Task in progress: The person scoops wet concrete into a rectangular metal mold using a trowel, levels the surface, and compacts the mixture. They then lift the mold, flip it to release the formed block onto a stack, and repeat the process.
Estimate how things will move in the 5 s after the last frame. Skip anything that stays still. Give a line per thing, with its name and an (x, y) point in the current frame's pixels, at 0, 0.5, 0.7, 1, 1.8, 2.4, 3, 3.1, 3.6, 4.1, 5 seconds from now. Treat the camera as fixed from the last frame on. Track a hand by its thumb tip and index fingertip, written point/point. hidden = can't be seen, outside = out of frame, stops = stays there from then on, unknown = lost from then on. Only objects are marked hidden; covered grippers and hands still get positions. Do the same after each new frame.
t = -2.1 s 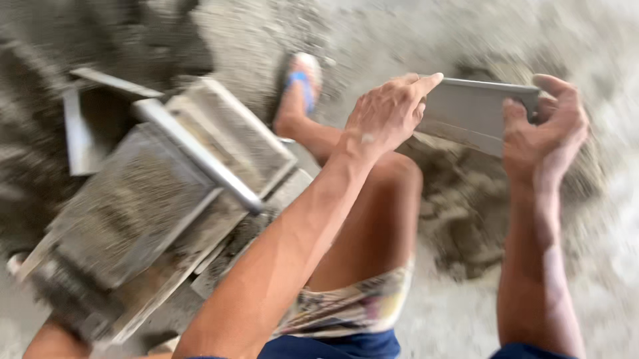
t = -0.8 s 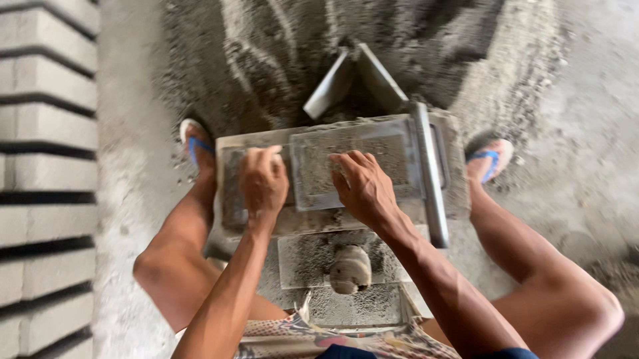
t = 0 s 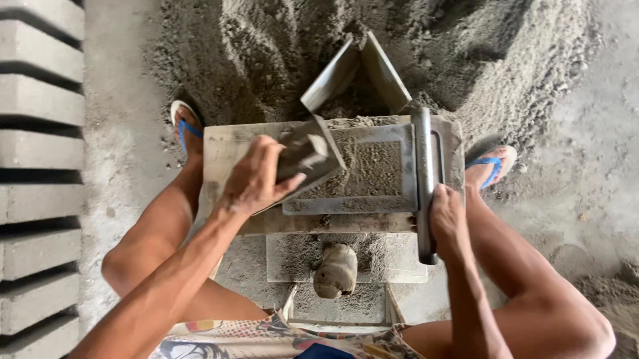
metal press lid with handle: (300, 163) (356, 169) (357, 170) (356, 167) (337, 172) (337, 174) (337, 174) (335, 173) (345, 173) (340, 170) (348, 171)
steel pipe: (424, 184) (425, 186) (425, 186) (430, 208) (366, 193) (362, 198) (353, 226) (356, 208) (360, 226) (371, 229) (437, 189)
left hand: (302, 181)/(282, 157) (363, 195)/(353, 164) (363, 194)/(353, 164) (376, 190)/(365, 150) (329, 211)/(315, 154) (330, 209)/(315, 155) (327, 213)/(313, 156) (327, 214)/(313, 158) (328, 208)/(315, 155) (329, 210)/(311, 156) (265, 143)/(268, 163)
right hand: (448, 191)/(440, 196) (445, 187)/(435, 191) (443, 187)/(435, 188) (450, 205)/(452, 193) (354, 170)/(354, 181) (344, 190)/(347, 205) (341, 193)/(342, 215) (346, 192)/(347, 211) (349, 196)/(350, 217) (364, 207)/(357, 228) (444, 160)/(444, 151)

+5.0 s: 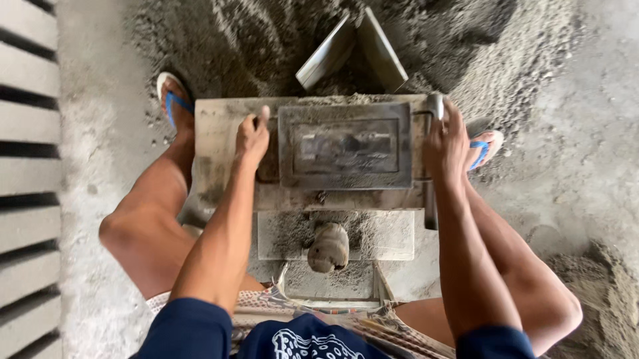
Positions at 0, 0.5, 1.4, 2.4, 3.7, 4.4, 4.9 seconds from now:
rectangular metal mold with handles: (344, 146) (348, 142) (338, 268) (336, 235) (336, 235) (336, 235) hidden
metal press lid with handle: (344, 147) (347, 151) (338, 275) (342, 261) (240, 127) (231, 146) (231, 146)
fresh concrete block: hidden hidden hidden (330, 274) (330, 274) (336, 262) (329, 217)
left hand: (261, 113)/(263, 135) (263, 138)/(266, 157) (256, 231)/(256, 249) (333, 260)/(323, 248) (241, 149)/(221, 142) (271, 229)/(285, 235) (248, 185)/(273, 193)
right hand: (441, 137)/(441, 129) (408, 76)/(400, 78) (432, 236)/(412, 255) (406, 268)/(405, 247) (246, 131)/(231, 100) (406, 248)/(387, 245) (391, 197)/(370, 202)

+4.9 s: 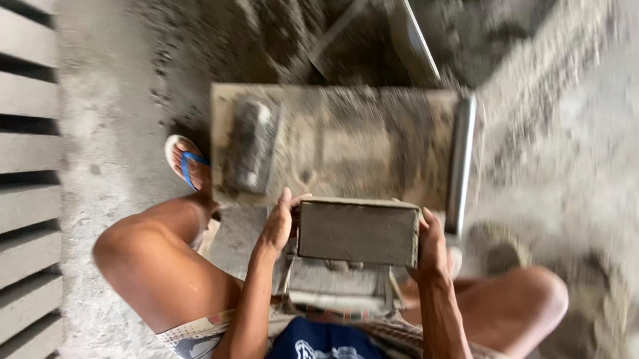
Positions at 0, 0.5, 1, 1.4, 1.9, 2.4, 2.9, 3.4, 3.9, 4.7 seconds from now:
fresh concrete block: (357, 232) hidden hidden hidden outside outside outside outside outside hidden
black studded base plate: hidden hidden hidden hidden hidden hidden (37, 72) (42, 59) outside hidden

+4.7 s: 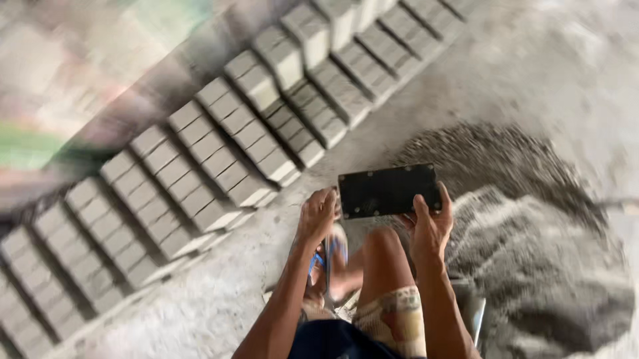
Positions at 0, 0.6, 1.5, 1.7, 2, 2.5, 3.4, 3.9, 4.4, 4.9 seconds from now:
rectangular metal mold with handles: hidden outside outside outside outside outside outside (434, 348) stops
metal scraper plate: hidden (445, 276) (445, 276) (445, 276) (445, 276) (445, 276) (445, 276) (445, 276) (458, 271) (512, 196)
metal scraper plate: hidden (475, 307) (475, 307) (475, 307) (475, 307) (475, 307) (475, 307) (475, 307) (482, 298) (547, 249)
black studded base plate: (389, 191) outside (436, 336) (425, 340) (426, 340) (429, 341) (429, 341) (429, 341) hidden hidden
left hand: (335, 192)/(335, 190) (446, 356)/(425, 338) (435, 342)/(427, 318) (422, 345)/(414, 321) (419, 350)/(411, 326) outside (369, 350)/(358, 355) (410, 315)/(404, 316) (453, 284)/(450, 277) (504, 210)/(501, 205)
right hand: (419, 199)/(440, 187) outside outside/(466, 358) outside outside outside outside outside (483, 322)/(494, 320) (550, 261)/(552, 258)

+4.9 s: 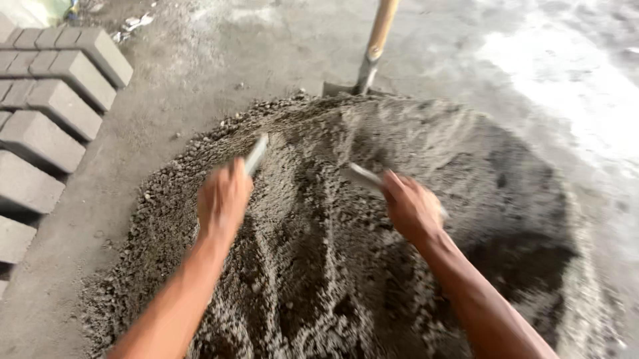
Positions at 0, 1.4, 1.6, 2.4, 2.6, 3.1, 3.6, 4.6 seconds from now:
metal scraper plate: (255, 158) (288, 340) (297, 337) outside outside outside outside outside
metal scraper plate: (379, 183) (393, 343) (390, 341) outside outside outside outside outside
left hand: (246, 184)/(238, 180) outside outside outside outside outside outside outside
right hand: (385, 195)/(384, 189) outside outside outside outside outside outside outside

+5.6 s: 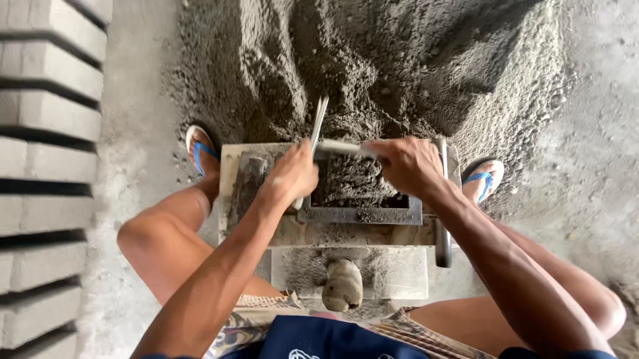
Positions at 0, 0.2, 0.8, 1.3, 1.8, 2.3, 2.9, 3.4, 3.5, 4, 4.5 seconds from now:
metal scraper plate: (316, 135) (327, 144) (367, 163) (332, 139) (325, 139) (298, 130) (349, 68) (343, 102) stops
metal scraper plate: (347, 150) (356, 169) (370, 233) (368, 158) (406, 175) (467, 161) (387, 64) (391, 101) stops
left hand: (311, 173)/(306, 154) (319, 192)/(311, 168) (335, 169)/(358, 164) (317, 179)/(316, 157) (321, 185)/(314, 161) (287, 167)/(293, 144) (331, 100)/(334, 88) (279, 133)/(278, 143) (277, 158)/(276, 164) (217, 147)/(219, 148) (213, 280)/(195, 269)
right hand: (388, 154)/(365, 152) (388, 179)/(369, 176) (402, 225)/(388, 225) (415, 173)/(395, 166) (438, 210)/(419, 185) (472, 206)/(466, 204) (399, 91)/(403, 84) (446, 143)/(444, 160) (440, 162)/(440, 167) (397, 126)/(399, 136) (154, 251)/(149, 242)

